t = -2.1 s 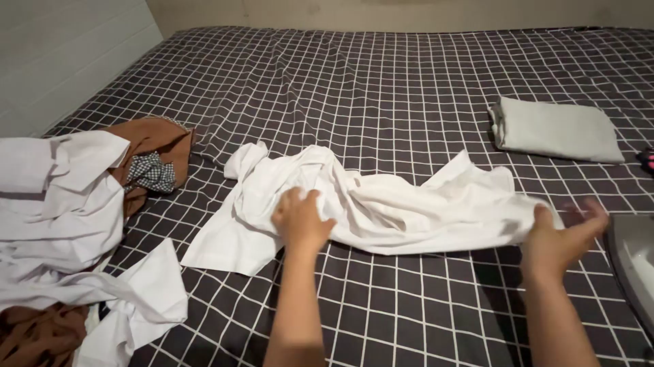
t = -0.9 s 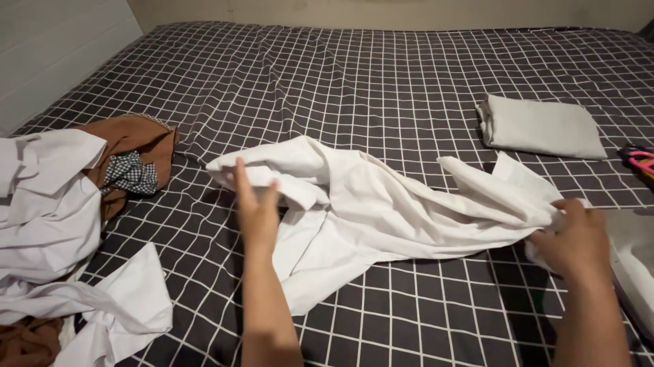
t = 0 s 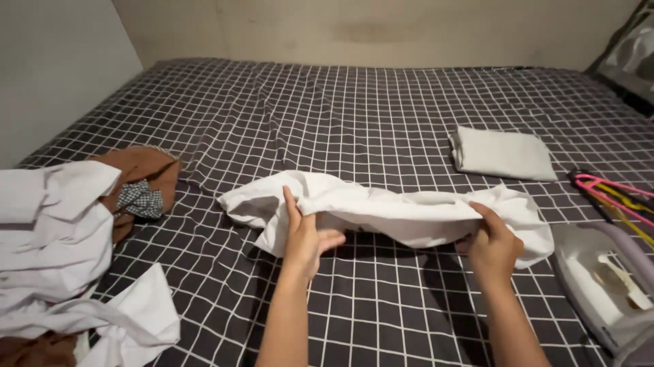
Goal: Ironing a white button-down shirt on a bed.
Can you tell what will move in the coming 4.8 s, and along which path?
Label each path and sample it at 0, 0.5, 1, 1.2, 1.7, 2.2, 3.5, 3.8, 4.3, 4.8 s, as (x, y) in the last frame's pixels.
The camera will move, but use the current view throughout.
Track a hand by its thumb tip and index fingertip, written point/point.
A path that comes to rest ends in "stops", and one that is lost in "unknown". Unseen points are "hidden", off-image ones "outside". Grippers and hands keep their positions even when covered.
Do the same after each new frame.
white button-down shirt: (383, 212) (390, 183) (397, 164) (402, 186) (394, 228) (384, 236) (388, 245) (373, 254) (373, 261) (373, 261)
left hand: (311, 200)/(284, 187) (297, 154)/(237, 99) (287, 35)/outside (324, 87)/(295, 38) (343, 188)/(341, 172) (230, 261)/(225, 273) (228, 290)/(216, 249) (174, 312)/(174, 276) (195, 312)/(173, 290) (366, 352)/(372, 307)
right hand: (484, 227)/(478, 202) (604, 176)/(600, 153) (495, 70)/(590, 23) (463, 109)/(508, 69) (454, 192)/(466, 158) (490, 339)/(498, 301) (543, 322)/(536, 315) (554, 337)/(541, 330) (538, 326)/(542, 320) (576, 237)/(598, 214)

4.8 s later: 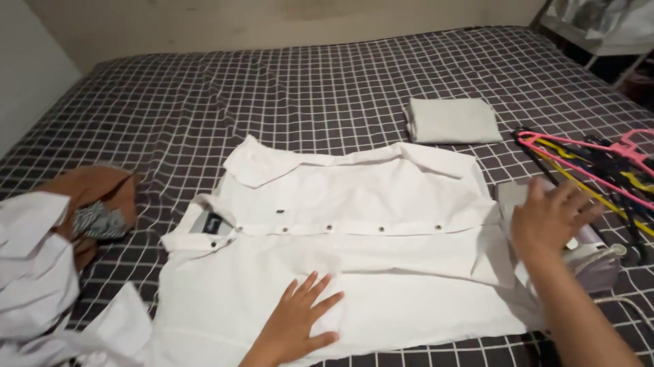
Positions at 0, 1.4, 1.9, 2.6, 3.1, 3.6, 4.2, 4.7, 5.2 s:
white button-down shirt: (342, 245) (367, 232) (362, 238) (350, 244) (343, 235) (342, 230) (338, 218) (340, 216) (343, 235)
left hand: (337, 338)/(341, 294) (484, 169)/(483, 163) (450, 188)/(445, 180) (200, 229)/(176, 235) (191, 194)/(180, 194) (237, 168)/(229, 174) (228, 164)/(203, 150) (324, 278)/(324, 260) (340, 354)/(341, 331)
right hand: (522, 204)/(540, 181) (570, 326)/(567, 312) (561, 289)/(557, 287) (495, 190)/(503, 189) (506, 156)/(512, 160) (457, 140)/(459, 140) (445, 136)/(443, 107) (506, 240)/(515, 237) (519, 296)/(527, 288)

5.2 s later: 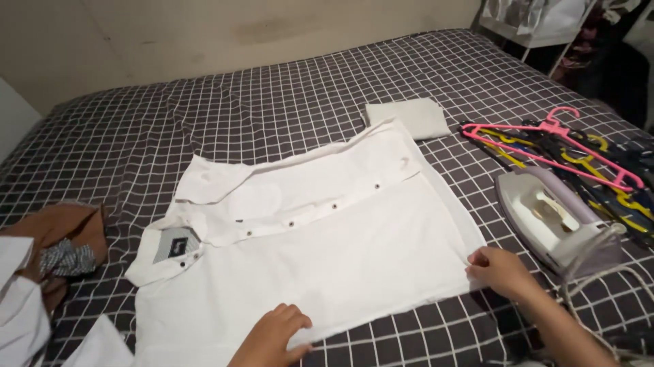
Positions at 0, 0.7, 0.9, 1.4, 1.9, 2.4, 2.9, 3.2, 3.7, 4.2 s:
white button-down shirt: (301, 240) (308, 252) (305, 256) (306, 251) (330, 242) (305, 231) (319, 218) (315, 219) (310, 233) (310, 232)
left hand: (307, 349)/(306, 328) outside/(303, 363) outside/(305, 355) (342, 348)/(342, 305) (383, 169)/(384, 161) (391, 132)/(387, 118) (383, 105)/(384, 104) (383, 113)/(380, 112) (320, 172)/(316, 171) (307, 161)/(297, 149)
right hand: (468, 271)/(475, 263) (502, 312)/(495, 299) (499, 306)/(502, 306) (472, 271)/(479, 256) (405, 239)/(395, 211) (419, 235)/(417, 210) (439, 223)/(460, 210) (444, 222)/(453, 209) stops

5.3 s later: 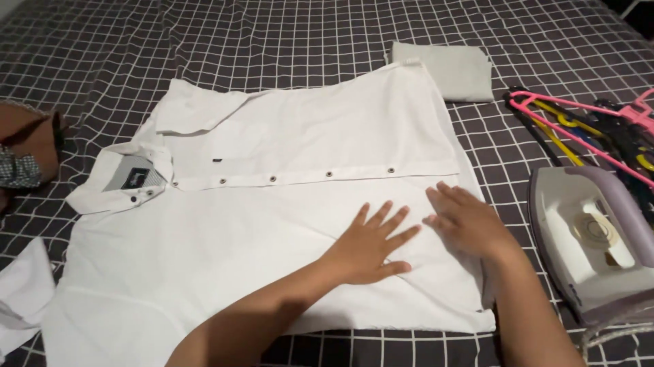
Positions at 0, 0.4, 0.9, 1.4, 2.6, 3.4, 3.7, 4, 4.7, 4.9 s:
white button-down shirt: (281, 204) (277, 201) (279, 200) (280, 194) (285, 190) stops
left hand: (408, 268)/(416, 226) (412, 304)/(433, 258) (414, 310)/(434, 264) (391, 329)/(411, 285) (399, 302)/(405, 285) (354, 219)/(349, 191) (353, 219)/(349, 191) (347, 225)/(351, 192) (299, 246)/(297, 219) (227, 244)/(214, 218)
right hand: (431, 219)/(432, 190) (445, 188)/(451, 175) (457, 182)/(450, 168) (452, 179)/(462, 162) (453, 189)/(469, 168) (370, 193)/(384, 170) (409, 183)/(432, 167) (340, 228)/(357, 203) (401, 245)/(428, 216) (397, 245)/(424, 216)

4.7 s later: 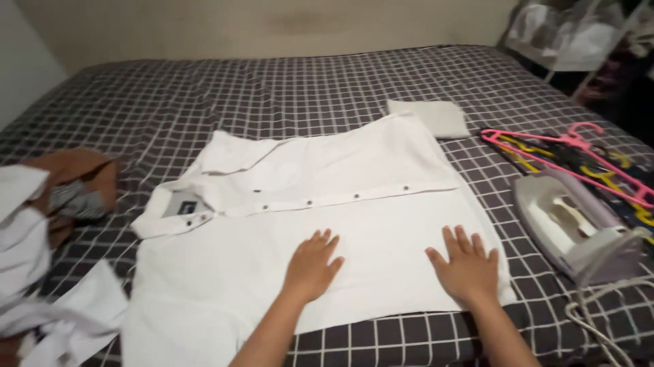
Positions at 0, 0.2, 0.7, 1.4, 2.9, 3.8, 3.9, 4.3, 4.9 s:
purple and white iron: (572, 224) (572, 224) (572, 224) (572, 224) (571, 226) (390, 226) (372, 238) (376, 247) (380, 241)
left hand: (341, 259)/(335, 237) (276, 263)/(260, 242) (151, 263)/(133, 260) (142, 274)/(120, 274) (238, 268)/(229, 255) (229, 271)/(221, 258) (228, 270)/(221, 257) (228, 270)/(221, 256) (249, 221)/(244, 217)
right hand: (429, 252)/(447, 227) (426, 253)/(444, 227) (423, 257)/(443, 231) (423, 259)/(442, 233) (567, 196)/(604, 204) (385, 214)/(385, 199) (370, 223)/(368, 217) (374, 238)/(373, 230) (336, 239)/(372, 228)

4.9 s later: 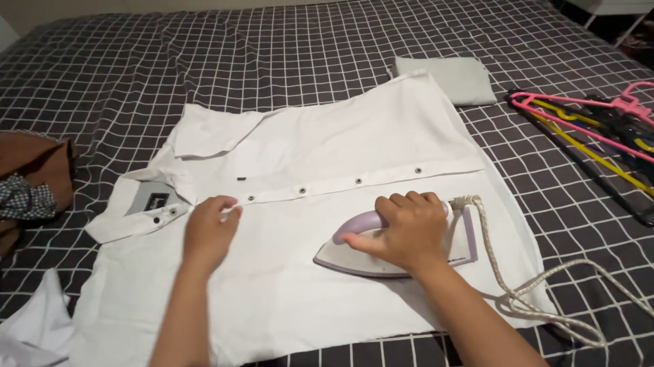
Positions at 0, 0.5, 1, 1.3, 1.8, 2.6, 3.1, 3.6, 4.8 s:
purple and white iron: (399, 243) (411, 240) (398, 257) (436, 227) (406, 244) (410, 241) (433, 222) (425, 223) (449, 219)
left hand: (240, 213)/(235, 208) (252, 229)/(244, 213) stops
right hand: (343, 237)/(386, 222) (362, 226)/(409, 218) (345, 251)/(394, 242) (385, 202)/(437, 201) (356, 235)/(399, 220) (362, 236)/(400, 217) (395, 203)/(430, 201) (379, 211)/(418, 201) (403, 192)/(447, 191)

